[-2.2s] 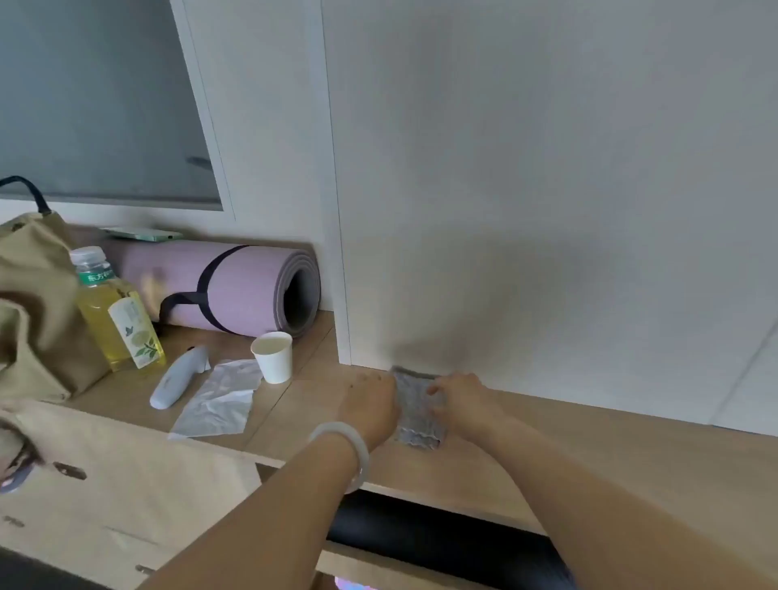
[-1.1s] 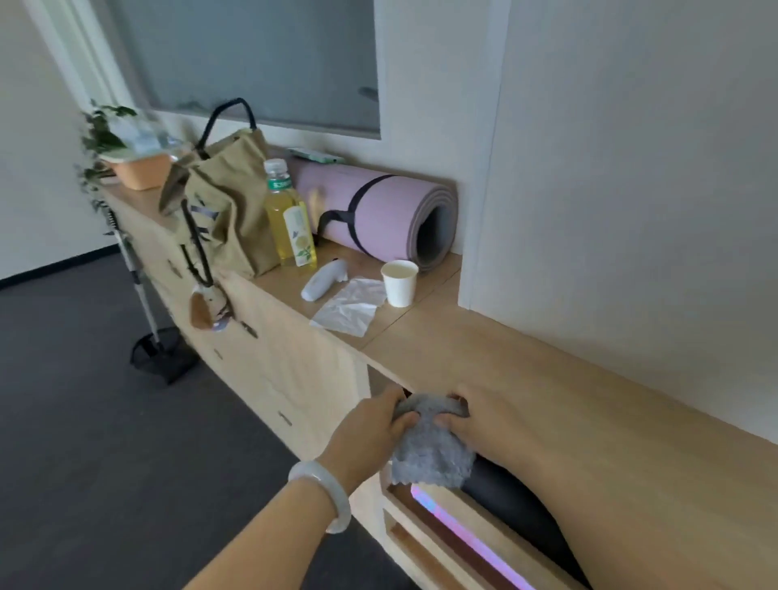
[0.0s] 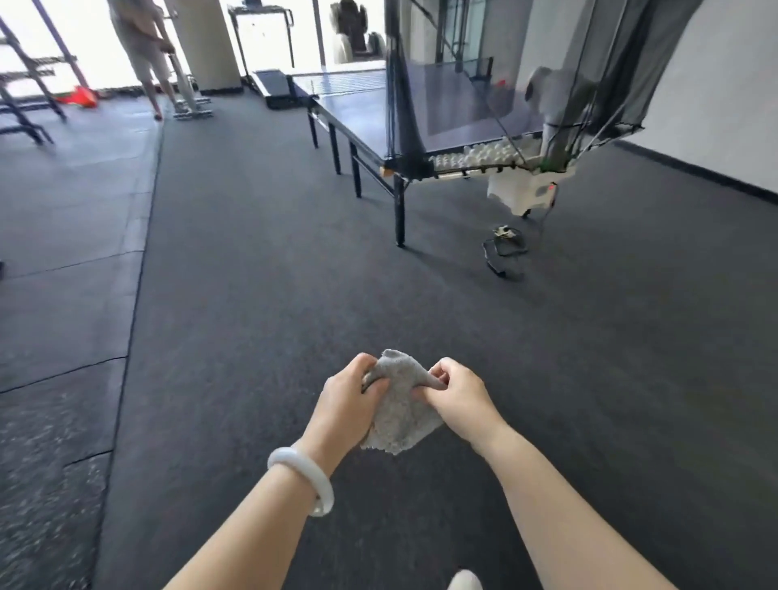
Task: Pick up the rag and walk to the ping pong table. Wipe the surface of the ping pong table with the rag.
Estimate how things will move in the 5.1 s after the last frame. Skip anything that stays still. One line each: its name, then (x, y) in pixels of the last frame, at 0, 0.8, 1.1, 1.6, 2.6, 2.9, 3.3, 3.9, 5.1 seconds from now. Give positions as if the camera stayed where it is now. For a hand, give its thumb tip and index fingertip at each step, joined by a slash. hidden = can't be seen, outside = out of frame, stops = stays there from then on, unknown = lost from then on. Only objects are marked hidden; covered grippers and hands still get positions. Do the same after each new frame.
gray rag: (399, 404) (309, 203) (290, 163) (316, 123) (388, 119) (390, 140) (387, 144) (394, 153) (437, 150)
left hand: (384, 381)/(381, 377) (296, 204)/(296, 195) (280, 162)/(286, 154) (308, 122)/(314, 115) (388, 111)/(390, 109) (387, 130)/(394, 130) (396, 135)/(405, 133) (394, 135)/(405, 135) (416, 130)/(425, 132)
right hand: (418, 389)/(430, 390) (311, 195)/(311, 195) (299, 158)/(298, 157) (324, 121)/(324, 122) (392, 125)/(395, 120) (392, 139)/(395, 139) (391, 141)/(403, 140) (398, 150)/(411, 151) (441, 144)/(452, 143)

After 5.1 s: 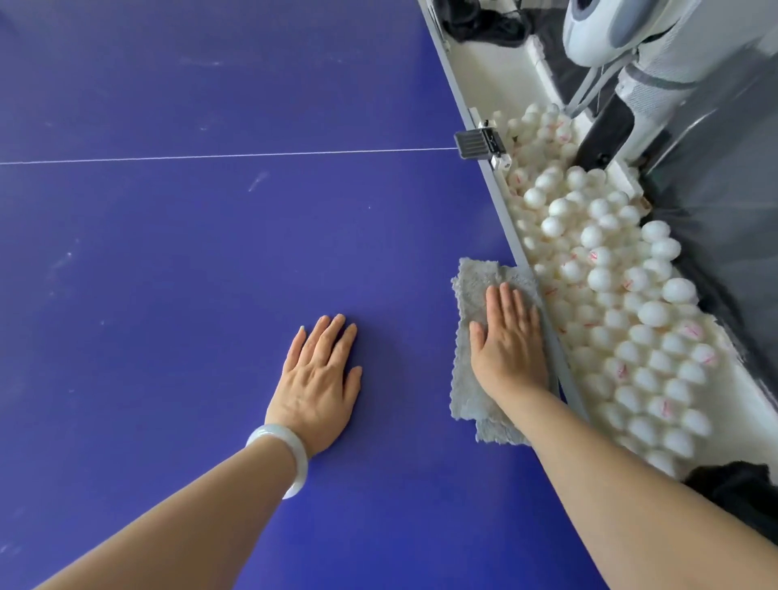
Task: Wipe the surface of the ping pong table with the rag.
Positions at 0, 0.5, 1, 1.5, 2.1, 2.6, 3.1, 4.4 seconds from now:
gray rag: (501, 350) (503, 347) (474, 344) (454, 340) (470, 253) (470, 210) (430, 182) (484, 265)
left hand: (355, 365)/(347, 326) (353, 364)/(346, 330) (353, 362)/(347, 328) (351, 366)/(347, 331) (329, 303)/(329, 273) stops
right hand: (479, 322)/(498, 287) (478, 320)/(486, 285) (448, 320)/(457, 281) (428, 319)/(436, 279) (452, 230)/(471, 202) (448, 191)/(463, 165) (407, 166)/(416, 142) (463, 243)/(473, 215)

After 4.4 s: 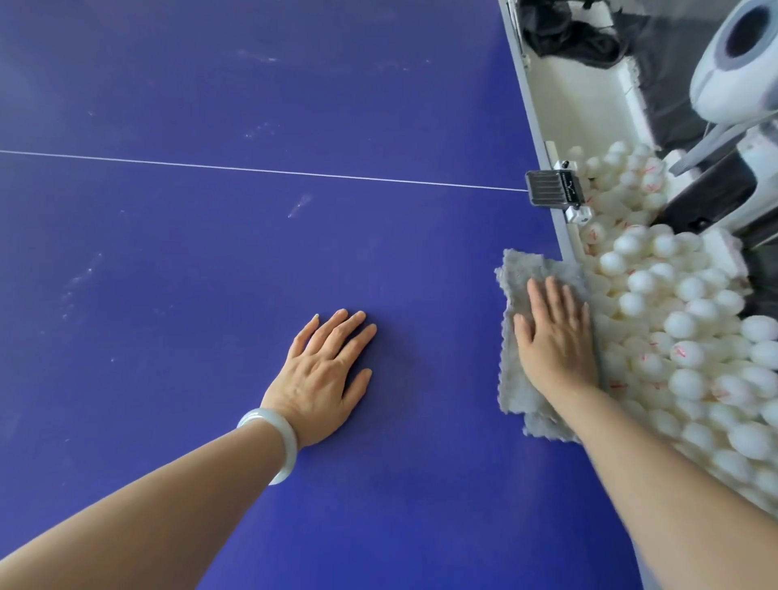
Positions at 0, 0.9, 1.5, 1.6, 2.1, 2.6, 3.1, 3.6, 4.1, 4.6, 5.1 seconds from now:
gray rag: (546, 343) (447, 469) (349, 493) (346, 492) (263, 414) (240, 406) (283, 360) (312, 258) (313, 265) (328, 309) (296, 231)
left hand: (364, 368)/(368, 327) (317, 357)/(339, 323) (330, 441)/(337, 393) (369, 446)/(363, 390) (281, 372)/(265, 326) (265, 368)/(262, 321) (318, 334)/(317, 290) (331, 233)/(322, 198) (332, 236)/(327, 204) (356, 283)/(350, 242) (318, 209)/(321, 176)
right hand: (524, 314)/(541, 280) (414, 452)/(407, 395) (434, 387)/(438, 344) (424, 373)/(439, 331) (421, 370)/(437, 332) (421, 375)/(437, 337) (462, 260)/(494, 241) (457, 259)/(496, 240) (452, 260)/(494, 239) (427, 246)/(462, 225) (395, 236)/(428, 211)

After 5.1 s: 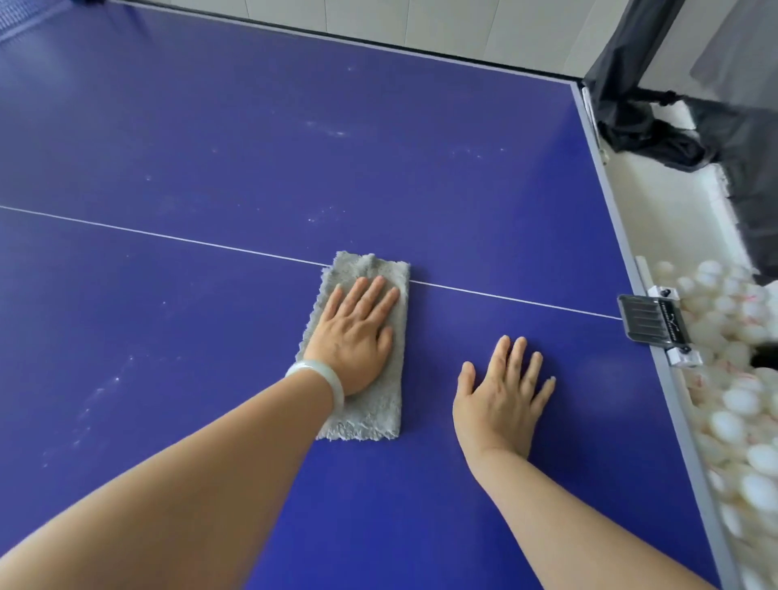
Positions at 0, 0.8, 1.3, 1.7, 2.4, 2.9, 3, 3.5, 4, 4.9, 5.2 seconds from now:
gray rag: (357, 347) (225, 485) (260, 559) (260, 552) outside outside outside outside outside outside outside
left hand: (386, 325)/(392, 285) (251, 444)/(236, 385) (301, 520)/(302, 447) (301, 520)/(300, 448) outside/(289, 575) outside outside outside outside outside outside
right hand: (472, 367)/(512, 340) (467, 367)/(499, 339) (465, 370)/(490, 343) (504, 552)/(539, 503) (489, 556)/(534, 502) (489, 554)/(535, 501) (488, 556)/(534, 503) outside outside outside outside

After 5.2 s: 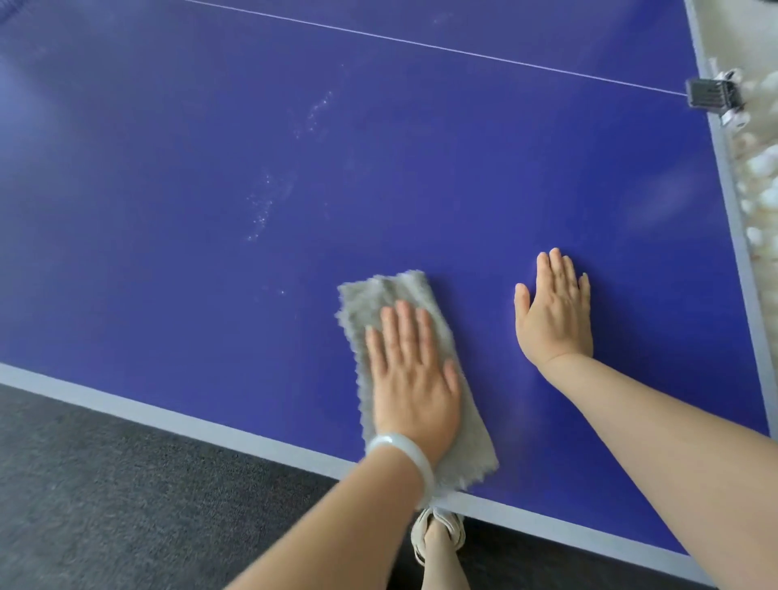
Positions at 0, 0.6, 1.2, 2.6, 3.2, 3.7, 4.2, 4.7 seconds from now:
gray rag: (411, 383) (312, 369) (144, 365) (225, 255) (303, 194) (342, 220) (253, 168) (294, 172)
left hand: (442, 356)/(411, 308) (342, 346)/(333, 298) (158, 332)/(128, 296) (257, 235)/(256, 197) (330, 181)/(337, 146) (380, 208)/(394, 174) (278, 146)/(280, 117) (325, 166)/(341, 137)
right hand: (525, 286)/(549, 255) (445, 287)/(471, 252) (404, 282)/(444, 258) (397, 239)/(424, 205) (408, 171)/(441, 161) (407, 169)/(441, 159) (420, 171)/(443, 156) (408, 109)/(447, 105)

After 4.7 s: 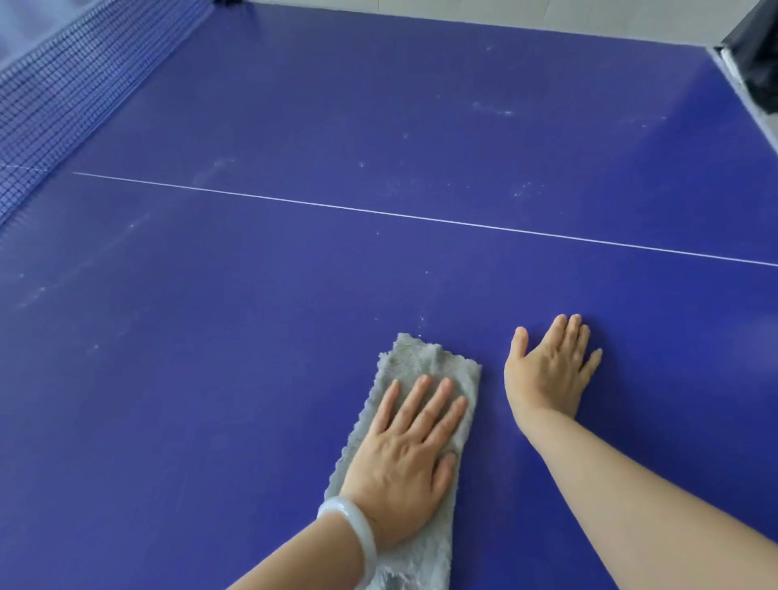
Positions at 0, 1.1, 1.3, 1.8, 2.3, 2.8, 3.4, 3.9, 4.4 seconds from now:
gray rag: (404, 462) (372, 338) (371, 336) (451, 276) (404, 355) (376, 426) (300, 473) outside outside
left hand: (447, 450)/(457, 397) (401, 307)/(395, 267) (401, 307)/(395, 267) (483, 258)/(489, 230) (438, 335)/(435, 294) (406, 394)/(385, 345) (336, 441)/(324, 386) outside/(415, 570) outside
right hand: (525, 331)/(570, 319) (515, 355)/(548, 329) (495, 314)/(530, 284) (493, 305)/(527, 284) (488, 305)/(525, 288) (484, 304)/(523, 287) (465, 371)/(487, 334) (419, 475)/(452, 422) (411, 483)/(430, 425)

